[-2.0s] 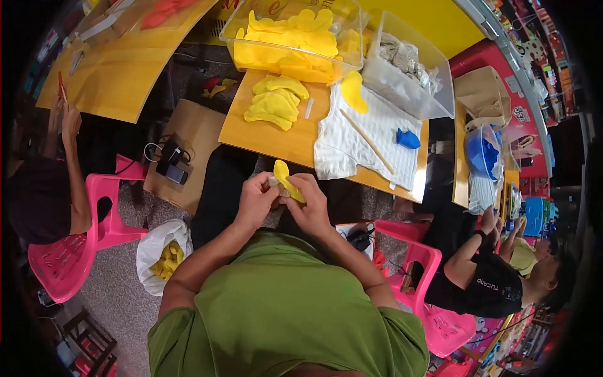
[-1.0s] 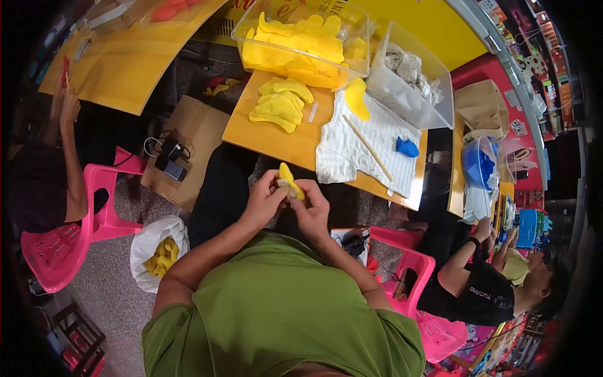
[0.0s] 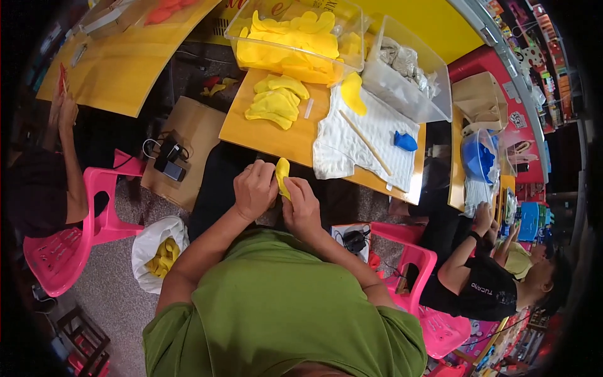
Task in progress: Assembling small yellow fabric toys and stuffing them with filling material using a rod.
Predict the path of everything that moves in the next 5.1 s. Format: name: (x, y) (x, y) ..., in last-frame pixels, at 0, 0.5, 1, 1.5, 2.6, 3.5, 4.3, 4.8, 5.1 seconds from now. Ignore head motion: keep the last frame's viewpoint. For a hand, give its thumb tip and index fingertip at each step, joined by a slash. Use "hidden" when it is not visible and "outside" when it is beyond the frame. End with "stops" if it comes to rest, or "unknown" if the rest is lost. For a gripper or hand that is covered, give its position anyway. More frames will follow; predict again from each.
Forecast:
yellow banana-shaped fabric toy: (283, 176) (287, 190) (291, 190) (315, 183) (296, 192) (311, 196) (302, 211) (300, 210) (297, 205)
clear packet of grey filling: hidden hidden (295, 185) (340, 180) (305, 181) (319, 188) (303, 205) hidden hidden
left hand: (275, 174)/(270, 171) (271, 183)/(271, 180) (287, 199)/(286, 189) (282, 200)/(288, 170) (286, 193)/(294, 182) (285, 207)/(295, 177) (298, 221)/(303, 205) (304, 218)/(308, 204) (300, 209)/(301, 196)
right hand: (288, 198)/(287, 180) (286, 196)/(292, 181) (302, 195)/(300, 185) (330, 193)/(332, 185) (309, 196)/(308, 184) (328, 207)/(327, 196) (307, 220)/(310, 201) (308, 217)/(311, 210) (313, 211)/(316, 205)

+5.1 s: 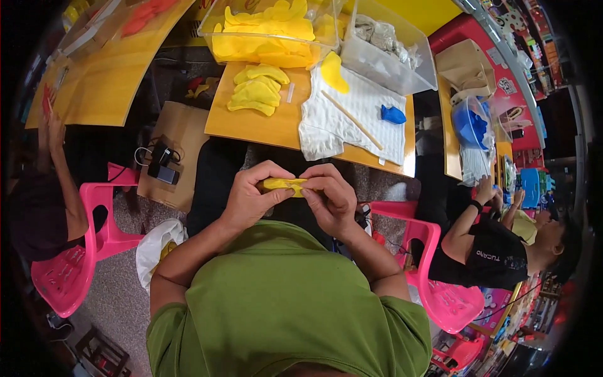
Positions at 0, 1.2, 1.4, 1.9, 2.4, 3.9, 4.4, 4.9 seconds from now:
yellow banana-shaped fabric toy: (285, 186) (292, 180) (287, 182) (289, 198) (286, 209) (254, 97) stops
left hand: (291, 191)/(290, 177) (286, 186)/(286, 179) (274, 184)/(277, 179) (280, 205)/(283, 196) (274, 218)/(275, 210) (256, 114)/(256, 108) (299, 125)/(303, 115) (297, 125)/(299, 117)
right hand: (304, 191)/(306, 184) (304, 183)/(302, 177) (304, 197)/(300, 187) (308, 213)/(306, 210) (296, 226)/(303, 210) (279, 78)/(285, 66) (360, 98)/(360, 93) (395, 35)/(403, 28)

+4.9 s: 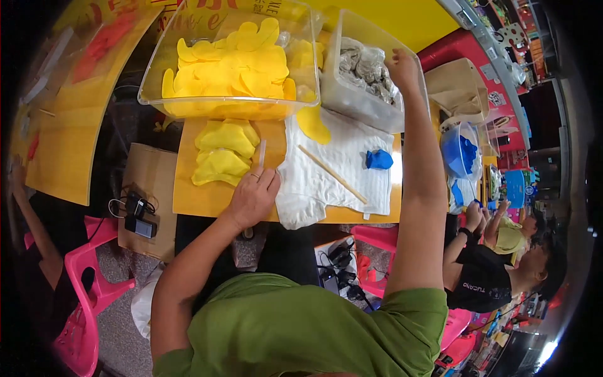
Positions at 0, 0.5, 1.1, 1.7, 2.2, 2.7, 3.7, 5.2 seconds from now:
clear packet of grey filling: hidden (387, 53) (313, 201) (263, 229) (255, 206) (278, 201) (277, 206) (283, 200)
left hand: (273, 189)/(275, 180) (274, 189)/(276, 179) (292, 214)/(297, 202) (238, 233)/(242, 227) (229, 210)/(231, 200) (274, 206)/(270, 189) (259, 205)/(267, 178) (278, 199)/(279, 182)
right hand: (385, 59)/(393, 50) (400, 48)/(404, 51) (339, 167)/(336, 169) (279, 198)/(277, 204) (273, 186)/(269, 192) (279, 173)/(278, 179) (297, 207)/(304, 167) (307, 206)/(302, 196)

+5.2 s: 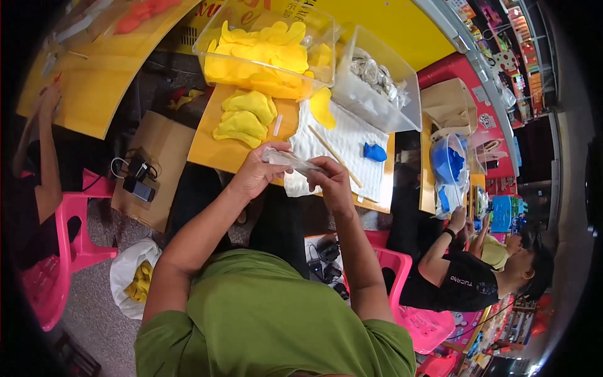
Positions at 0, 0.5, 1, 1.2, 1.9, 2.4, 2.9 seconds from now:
flat yellow fabric shell: hidden hidden hidden hidden hidden (289, 52) (259, 173)
left hand: (285, 162)/(288, 148) (278, 148)/(275, 131) (237, 141)/(232, 120) (240, 142)/(229, 117) (237, 144)/(228, 119) (237, 134)/(227, 114) (251, 165)/(255, 158)
right hand: (309, 174)/(306, 165) (325, 163)/(325, 158) (324, 98)/(325, 95) (303, 58)/(302, 56) (266, 54)/(267, 52) (303, 49)/(306, 57) (281, 174)/(276, 175)

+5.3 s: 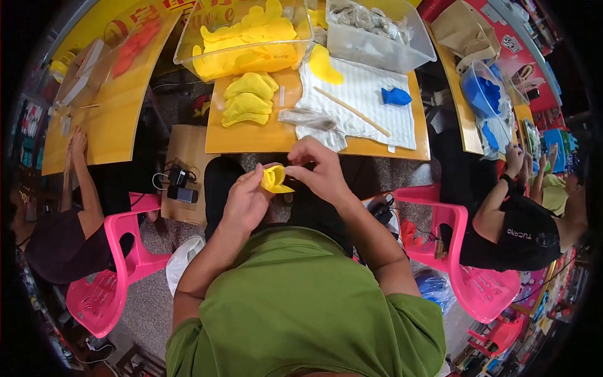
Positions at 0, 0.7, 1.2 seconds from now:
left hand: (256, 163)/(278, 163) (266, 161)/(280, 161) (268, 168)/(274, 166)
right hand: (287, 168)/(292, 158) (284, 164)/(287, 168) (294, 156)/(296, 165)

